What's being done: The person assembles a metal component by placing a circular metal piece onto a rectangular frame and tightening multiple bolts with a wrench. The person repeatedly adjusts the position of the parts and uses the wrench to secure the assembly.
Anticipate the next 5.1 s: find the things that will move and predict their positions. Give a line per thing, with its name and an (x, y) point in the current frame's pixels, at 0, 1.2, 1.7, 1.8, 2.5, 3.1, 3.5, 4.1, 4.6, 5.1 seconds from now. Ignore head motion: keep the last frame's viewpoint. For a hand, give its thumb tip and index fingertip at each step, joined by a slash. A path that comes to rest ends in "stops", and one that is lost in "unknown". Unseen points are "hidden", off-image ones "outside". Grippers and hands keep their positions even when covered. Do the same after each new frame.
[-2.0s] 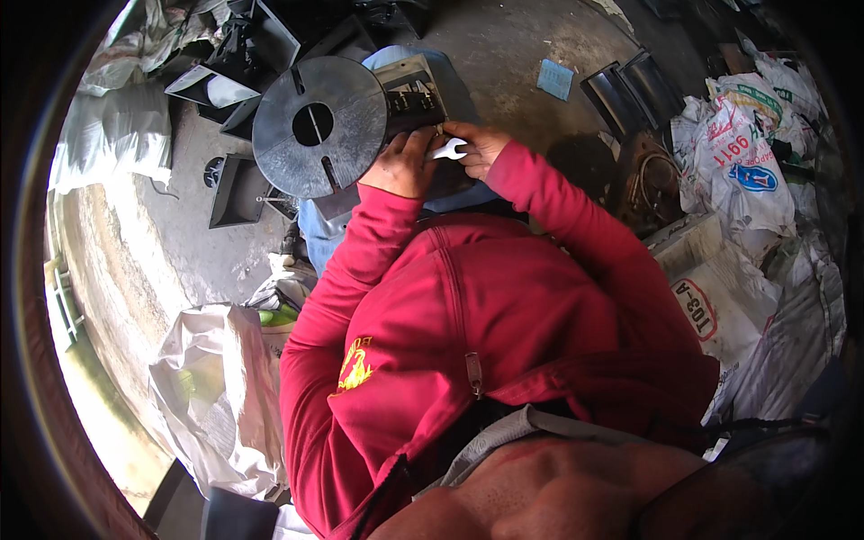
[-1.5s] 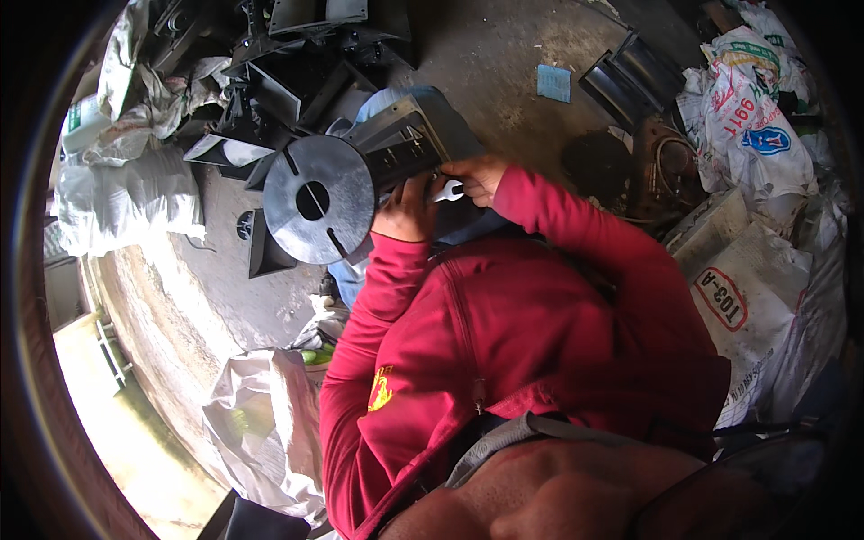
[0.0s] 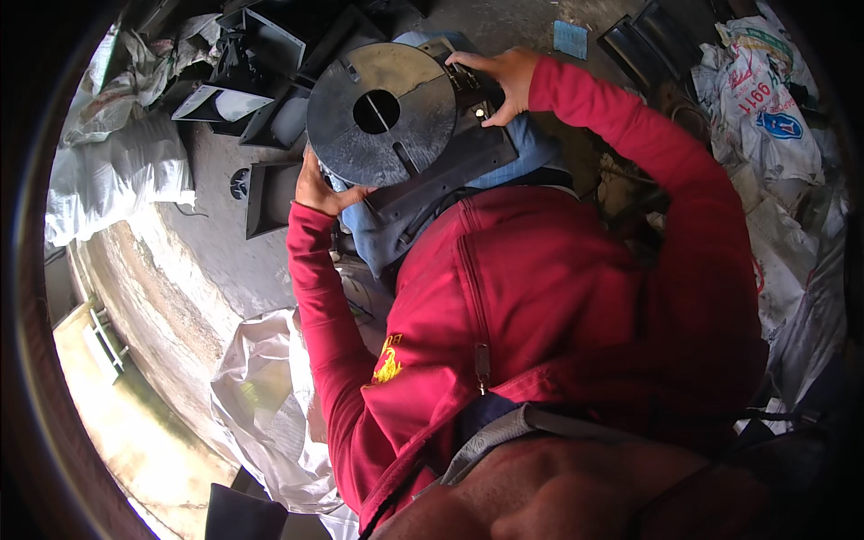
black metal frame with round slotted disc: (412, 128) (389, 121) (383, 121) (383, 120) (377, 125) (380, 122) (378, 120) (384, 124) (394, 123) (390, 128)
silver combination wrench: hidden (431, 193) (382, 174) (388, 167) (402, 194) (416, 196) stops
thin dark rod tool: hidden (418, 157) hidden hidden hidden hidden (391, 180) (391, 175) (383, 197) (387, 177)
left hand: (362, 191)/(328, 138) (426, 186)/(434, 165) (393, 172)/(380, 161) (397, 167)/(381, 159) (410, 197)/(397, 183) (411, 236)/(410, 223) (387, 226)/(377, 197) (387, 203)/(386, 176) (385, 217)/(370, 194) (383, 208)/(381, 178)
right hand: (489, 119)/(446, 60) (433, 142)/(411, 156) (434, 145)/(427, 131) (425, 149)/(419, 134) (410, 145)/(409, 134) (407, 147)/(415, 137) (407, 149)/(417, 140) (416, 150)/(415, 135) (485, 132)/(438, 53) (478, 127)/(432, 63)

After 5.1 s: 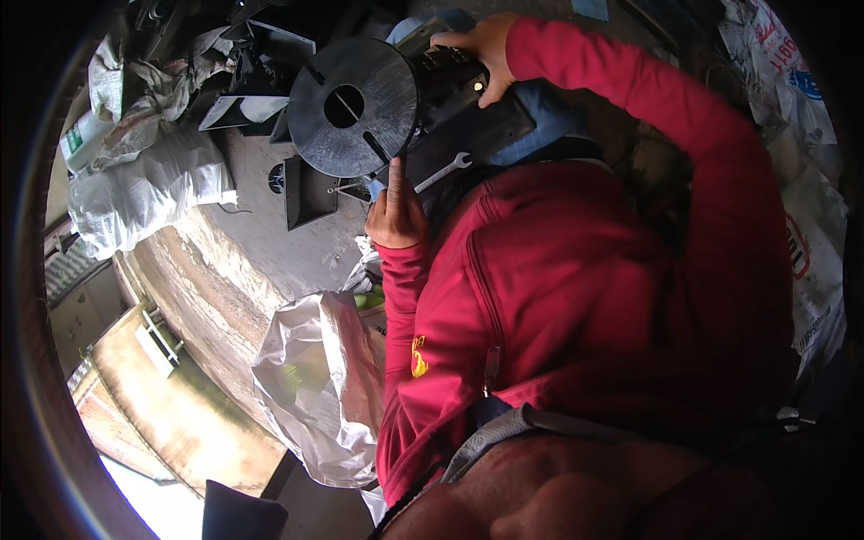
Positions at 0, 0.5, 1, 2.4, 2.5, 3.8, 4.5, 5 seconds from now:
black metal frame with round slotted disc: (398, 111) (396, 113) (394, 114) (387, 120) (395, 113) (373, 105) stops
silver combination wrench: (437, 175) (437, 175) (437, 175) (329, 75) (330, 78) (373, 202) (434, 200) (417, 202)
left hand: (401, 189)/(392, 161) (396, 192)/(388, 169) (397, 189)/(389, 163) (321, 111)/(323, 99) (332, 89)/(334, 79) (374, 193)/(401, 186) (441, 199)/(435, 169) (423, 205)/(407, 179)
right hand: (488, 98)/(429, 42) (488, 102)/(436, 36) (486, 104)/(430, 36) (456, 110)/(474, 123) (458, 109)/(480, 121) outside (407, 133)/(390, 175) (400, 161)/(387, 187)

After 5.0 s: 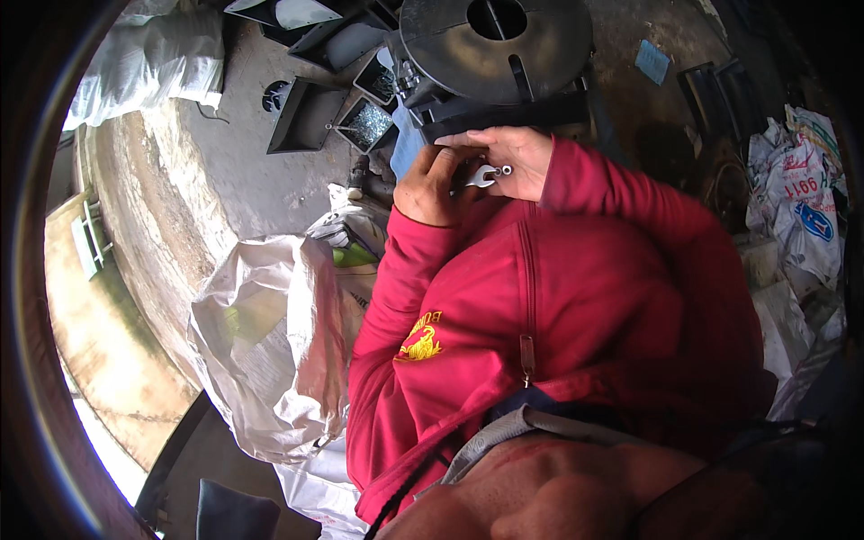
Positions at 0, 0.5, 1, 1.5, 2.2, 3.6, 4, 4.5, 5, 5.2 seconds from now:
silver combination wrench: (471, 180) (443, 182) (437, 173) (363, 165) (368, 166) (409, 150) (430, 143) (407, 138) (418, 140) (410, 139)
left hand: (467, 185)/(470, 152) (457, 175)/(454, 161) (451, 169)/(443, 157) (404, 151)/(402, 145) (401, 147)/(403, 141) (419, 138)/(407, 125) (422, 145)/(424, 122) (417, 134)/(402, 119) (422, 139)/(414, 116) (418, 135)/(406, 121)
right hand: (473, 131)/(441, 150) (462, 123)/(428, 150) (449, 139)/(427, 150) (455, 129)/(450, 139) (453, 114)/(467, 132) (451, 119)/(475, 131) (468, 112)/(475, 139) (454, 126)/(483, 140) (451, 124)/(473, 137) (457, 119)/(468, 134)

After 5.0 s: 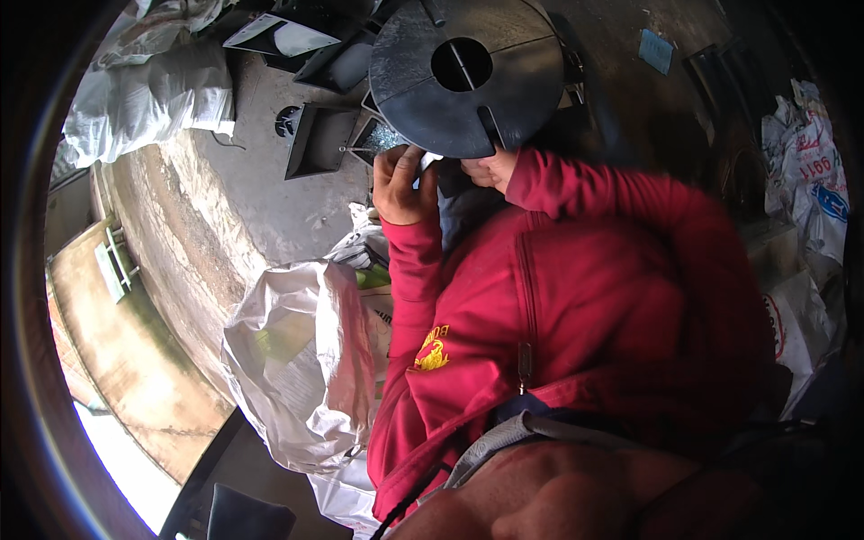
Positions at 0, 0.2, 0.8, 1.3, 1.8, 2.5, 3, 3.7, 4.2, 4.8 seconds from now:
black metal frame with round slotted disc: (470, 86) (478, 85) (470, 79) (468, 78) (468, 79) (467, 80) (476, 75) stops
silver combination wrench: (424, 165) (417, 165) (430, 162) (432, 150) (433, 152) (425, 157) (456, 218) (466, 174) (471, 181) (460, 190)
left hand: (428, 163)/(417, 143) (424, 159)/(410, 148) (433, 162)/(413, 146) (439, 160)/(424, 140) (436, 164)/(420, 146) (425, 160)/(414, 144) (455, 207)/(472, 217) (459, 159)/(480, 177) (462, 166)/(481, 178) (452, 171)/(467, 183)
right hand: (454, 146)/(477, 157) (460, 140)/(473, 154) (458, 133)/(467, 143) (461, 132)/(473, 140) (456, 132)/(472, 142) (455, 139)/(473, 145) (458, 133)/(490, 151) (457, 127)/(482, 153) (461, 128)/(477, 155) (461, 131)/(483, 152)

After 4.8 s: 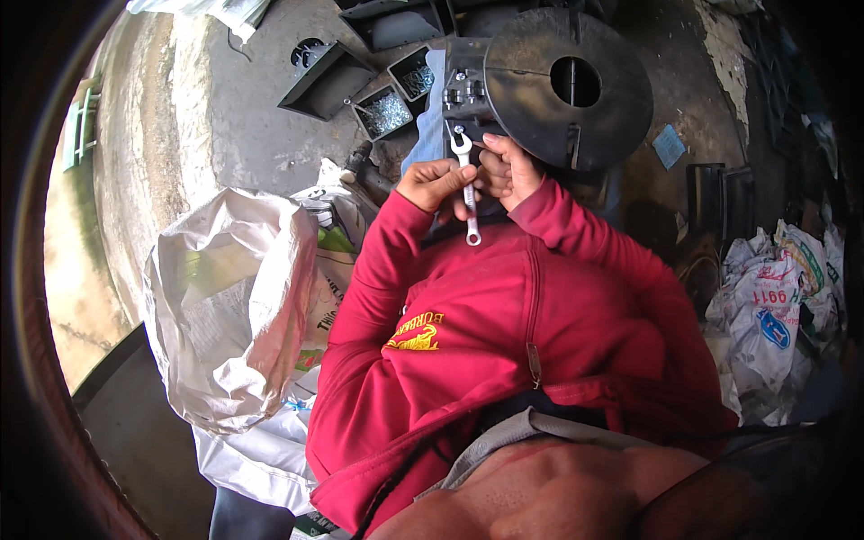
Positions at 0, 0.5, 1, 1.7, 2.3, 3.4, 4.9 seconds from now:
silver combination wrench: (467, 189) (427, 175) (481, 176) (463, 179) (488, 173) hidden (544, 200)
left hand: (469, 168)/(476, 185) (443, 152)/(447, 167) (474, 147)/(483, 163) (464, 148)/(470, 166) (472, 141)/(484, 158) (431, 84)/(432, 88) (545, 203)/(559, 188)
right hand: (493, 136)/(503, 164) (494, 137)/(508, 164) (496, 136)/(483, 157) (496, 138)/(496, 163) (495, 134)/(488, 160) (535, 149)/(507, 155) (587, 201)/(560, 169)

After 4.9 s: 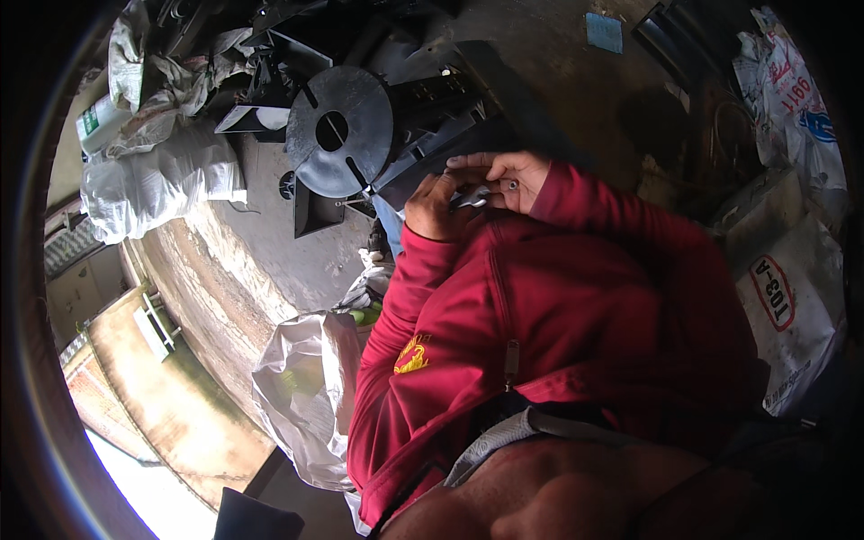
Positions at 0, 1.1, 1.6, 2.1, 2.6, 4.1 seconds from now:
black metal frame with round slotted disc: (389, 132) (393, 133) (396, 132) (388, 137) (387, 135) (365, 144)
silver combination wrench: (466, 197) (470, 214) (451, 204) (482, 156) (487, 149) (443, 163)
left hand: (473, 197)/(467, 179) (485, 222)/(481, 219) (462, 207)/(466, 196) (469, 141)/(472, 123) (470, 141)/(472, 122) (441, 158)/(440, 137)
right hand: (492, 172)/(452, 166) (489, 120)/(488, 127) (498, 110)/(501, 123) (493, 115)/(497, 125) (483, 125)/(485, 136) (457, 136)/(467, 150)

